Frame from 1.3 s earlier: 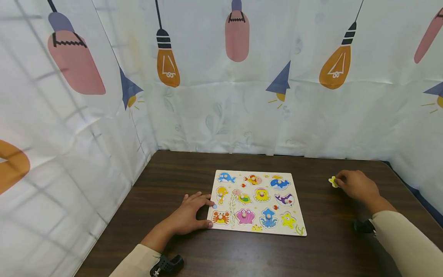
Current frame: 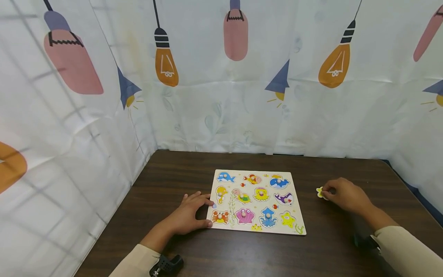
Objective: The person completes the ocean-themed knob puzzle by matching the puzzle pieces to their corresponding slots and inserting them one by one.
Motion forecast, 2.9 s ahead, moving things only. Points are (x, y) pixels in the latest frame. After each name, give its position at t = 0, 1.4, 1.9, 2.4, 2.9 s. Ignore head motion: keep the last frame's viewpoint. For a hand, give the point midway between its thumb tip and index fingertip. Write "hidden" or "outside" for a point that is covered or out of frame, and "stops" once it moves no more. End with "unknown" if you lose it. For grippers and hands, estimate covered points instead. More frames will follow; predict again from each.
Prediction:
yellow starfish puzzle piece: (321, 192) (298, 210) (295, 215) (288, 219) (286, 219)
right hand: (318, 197) (295, 216) (291, 220) (284, 222) (281, 223)

